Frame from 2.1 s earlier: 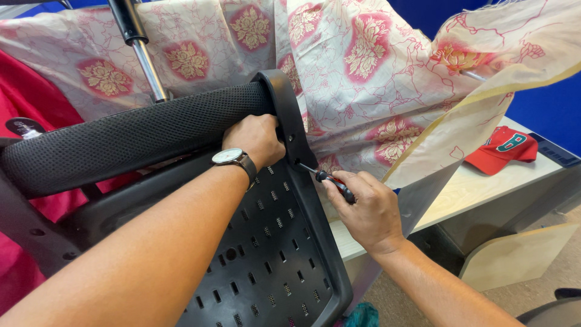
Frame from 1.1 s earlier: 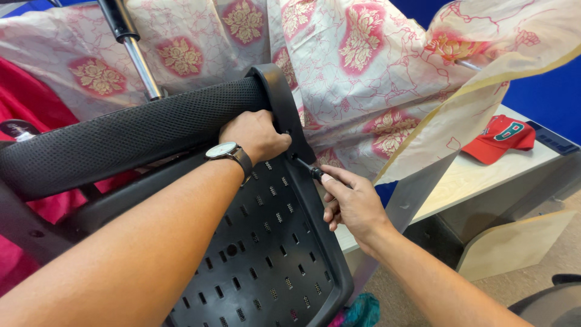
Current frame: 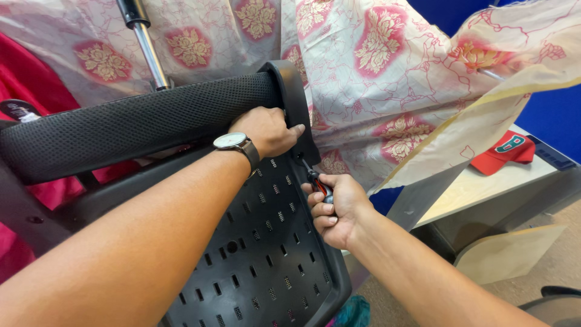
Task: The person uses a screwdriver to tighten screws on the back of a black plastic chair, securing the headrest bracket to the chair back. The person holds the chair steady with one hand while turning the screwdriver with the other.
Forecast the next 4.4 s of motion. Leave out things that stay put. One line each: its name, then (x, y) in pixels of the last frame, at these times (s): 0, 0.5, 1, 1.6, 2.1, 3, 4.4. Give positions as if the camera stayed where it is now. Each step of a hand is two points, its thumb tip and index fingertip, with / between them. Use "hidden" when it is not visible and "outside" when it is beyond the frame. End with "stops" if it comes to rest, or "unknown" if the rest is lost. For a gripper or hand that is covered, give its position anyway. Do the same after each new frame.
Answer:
left hand: (302, 128)/(277, 125) (299, 127)/(275, 128) (297, 129)/(278, 129) (293, 132)/(281, 130) (290, 131)/(283, 129) (303, 160)/(296, 163) (289, 138)/(284, 133)
right hand: (324, 177)/(312, 187) (329, 172)/(323, 187) (321, 167)/(318, 187) (328, 169)/(319, 179) (317, 169)/(338, 189) (320, 172)/(311, 179) (317, 181)/(332, 191)

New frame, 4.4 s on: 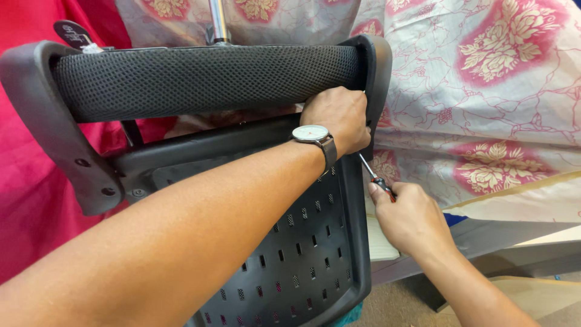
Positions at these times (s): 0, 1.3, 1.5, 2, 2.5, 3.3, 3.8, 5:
red and black screwdriver: (381, 184) (386, 178) (385, 176) (392, 180) (394, 181) (385, 190) (384, 188) (380, 193)
left hand: (358, 129)/(351, 121) (382, 160)/(362, 173) (381, 152)/(371, 164) (373, 155)/(364, 144) (361, 135)/(347, 104) (363, 133)/(351, 125) (378, 167)/(369, 180) (362, 169)/(371, 174)
right hand: (376, 187)/(387, 200) (379, 186)/(385, 189) (382, 185)/(388, 203) (396, 172)/(380, 179) (401, 172)/(378, 181) (382, 197)/(391, 197) (375, 191)/(382, 194) (384, 189)/(378, 210)

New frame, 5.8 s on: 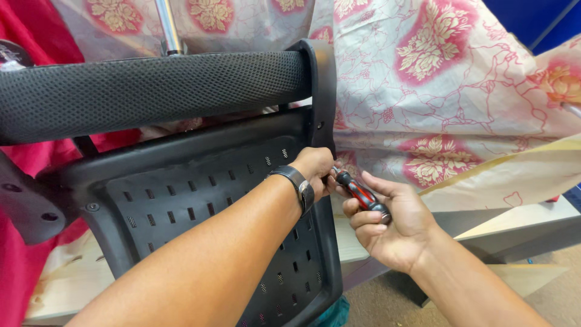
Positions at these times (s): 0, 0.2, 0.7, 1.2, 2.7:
left hand: (328, 164)/(338, 165) (328, 163)/(338, 162) (330, 158)/(337, 162) (328, 157)/(334, 162) (315, 153)/(299, 149)
right hand: (355, 184)/(351, 205) (356, 187)/(364, 201) (354, 191)/(362, 202) (352, 192)/(361, 203) (356, 184)/(345, 199)

